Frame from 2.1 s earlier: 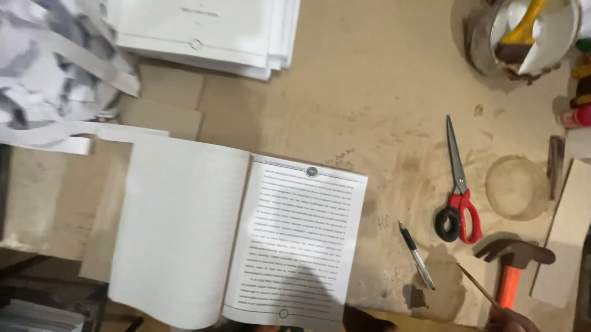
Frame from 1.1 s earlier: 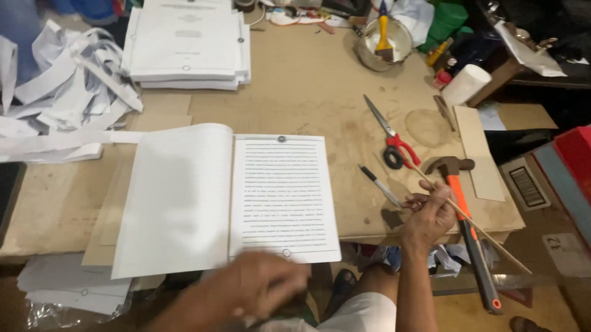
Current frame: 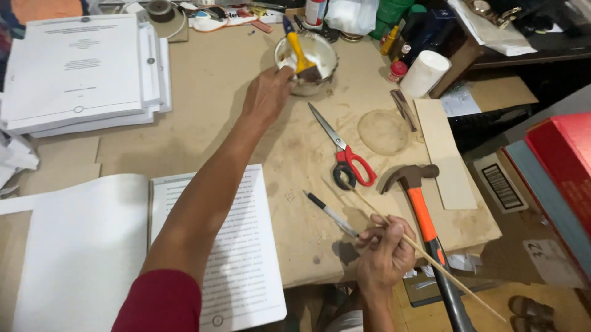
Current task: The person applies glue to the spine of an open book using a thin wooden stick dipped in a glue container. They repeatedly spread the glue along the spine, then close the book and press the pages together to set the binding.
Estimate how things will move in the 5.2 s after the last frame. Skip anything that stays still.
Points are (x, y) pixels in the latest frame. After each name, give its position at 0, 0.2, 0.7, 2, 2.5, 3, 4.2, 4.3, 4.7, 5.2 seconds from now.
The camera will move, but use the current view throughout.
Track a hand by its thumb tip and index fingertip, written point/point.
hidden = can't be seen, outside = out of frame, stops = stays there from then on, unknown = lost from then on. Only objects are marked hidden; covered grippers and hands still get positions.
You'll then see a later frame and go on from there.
thin wooden stick: (423, 253) (422, 253) (481, 308) (408, 150) (373, 152) (409, 178) (284, 213) (255, 207) (214, 173) (212, 169)
round glue container: (306, 63) (281, 91) (302, 167) stops
yellow and blue paintbrush: (297, 51) (271, 83) (290, 158) (288, 128) (288, 131) stops
left hand: (293, 85)/(289, 79) (265, 119)/(265, 117) (293, 200)/(290, 205) (281, 102)/(278, 100) (275, 104)/(272, 98) (213, 169)/(210, 141) (138, 269)/(146, 243) (134, 269)/(139, 243) stops
right hand: (398, 227)/(388, 219) (401, 228)/(389, 220) (418, 265)/(399, 255) (362, 157)/(355, 169) (338, 161)/(329, 177) (391, 170)/(380, 182) (278, 203)/(274, 210) (241, 198)/(236, 205) (191, 170)/(193, 180) (185, 165)/(186, 177)

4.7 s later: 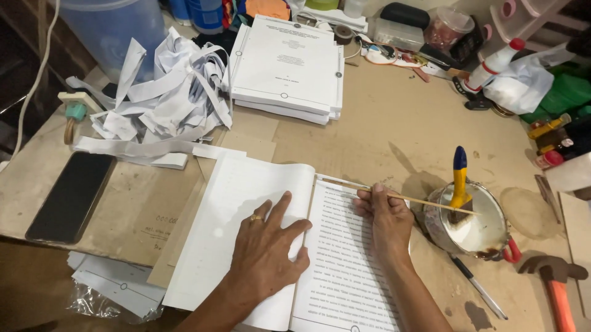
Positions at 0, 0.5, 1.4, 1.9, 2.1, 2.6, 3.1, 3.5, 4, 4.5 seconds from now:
thin wooden stick: (397, 196) (399, 191) (399, 190) (400, 199) (400, 206) (405, 200) (406, 205) (408, 206) (406, 195) (406, 192)
right hand: (377, 185)/(368, 192) (373, 179)/(363, 188) (373, 177)/(362, 188) (371, 188)/(362, 194) (368, 194)/(359, 200) (369, 190)/(361, 194) (368, 197)/(362, 199) (368, 199)/(362, 202) (369, 187)/(364, 192) (368, 183)/(364, 186)

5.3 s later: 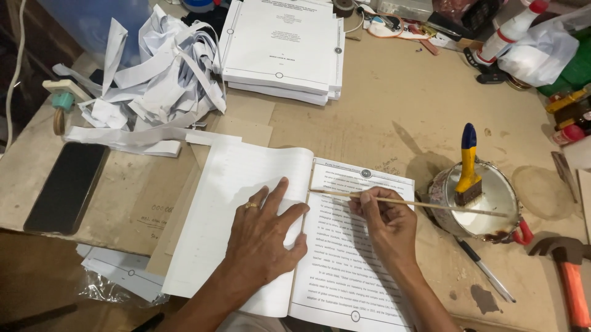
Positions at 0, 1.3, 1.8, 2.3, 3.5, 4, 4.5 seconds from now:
thin wooden stick: (408, 203) outside outside outside (566, 267) (404, 206) (406, 196)
left hand: (301, 238)/(303, 208) (296, 248)/(296, 202) (294, 249)/(291, 200) (294, 248)/(292, 201) stops
right hand: (364, 194)/(357, 200) (580, 236)/(568, 240) (537, 224)/(529, 232) (582, 240)/(566, 242) (548, 250)/(543, 251) (379, 205)/(376, 204) (363, 193)/(364, 192)

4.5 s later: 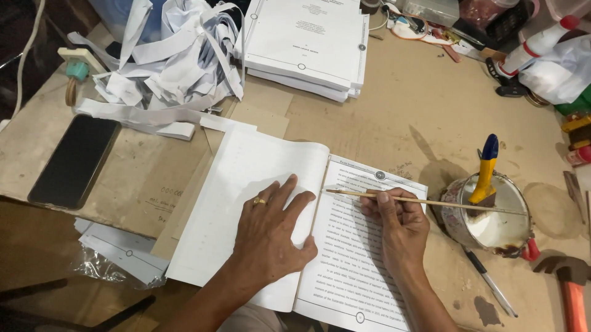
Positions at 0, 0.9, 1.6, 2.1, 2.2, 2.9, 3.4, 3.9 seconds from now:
thin wooden stick: (427, 202) (566, 256) outside (492, 254) (457, 227) (428, 201) stops
right hand: (382, 195)/(382, 195) (530, 235)/(520, 238) outside (447, 239)/(445, 242) (413, 218)/(409, 222) (383, 194)/(382, 196) (380, 197)/(379, 199) (379, 193)/(377, 197)

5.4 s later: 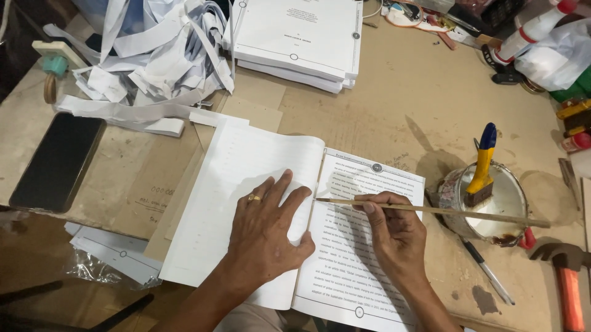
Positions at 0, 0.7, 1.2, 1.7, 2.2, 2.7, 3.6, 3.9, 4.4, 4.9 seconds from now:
thin wooden stick: (432, 210) (434, 232) (431, 214) (432, 252) (432, 250) (433, 260) outside outside outside (471, 264)
left hand: (305, 236)/(306, 193) (305, 235)/(306, 193) (304, 236)/(305, 194) (303, 245)/(307, 194) (303, 244)/(306, 194) (303, 244)/(306, 194) (296, 262)/(297, 205) (298, 258)/(299, 207) (292, 258)/(292, 206) (300, 263)/(300, 206)
right hand: (369, 206)/(370, 201) (368, 221)/(367, 215) (371, 203)/(370, 197) (368, 236)/(365, 230) (369, 237)/(367, 231) (369, 245)/(366, 240) (549, 241)/(546, 241) outside/(590, 252) outside (435, 256)/(437, 253)

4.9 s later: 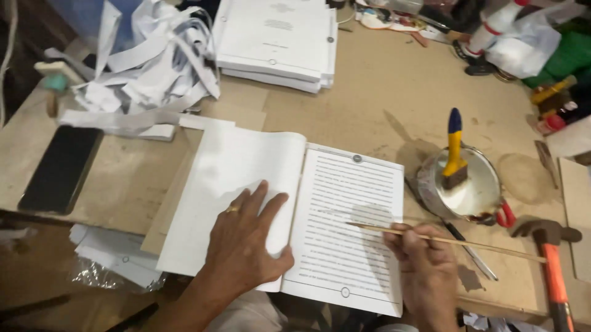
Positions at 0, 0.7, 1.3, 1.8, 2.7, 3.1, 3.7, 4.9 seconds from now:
thin wooden stick: (445, 241) (400, 209) (400, 209) (399, 214) (400, 224) (404, 245) (393, 276) (393, 191)
right hand: (413, 237)/(414, 233) (352, 209)/(352, 206) (351, 209)/(353, 206) (349, 214)/(350, 212) (345, 222)/(346, 219) (344, 238)/(343, 234) (341, 258)/(333, 255) (345, 199)/(347, 196)

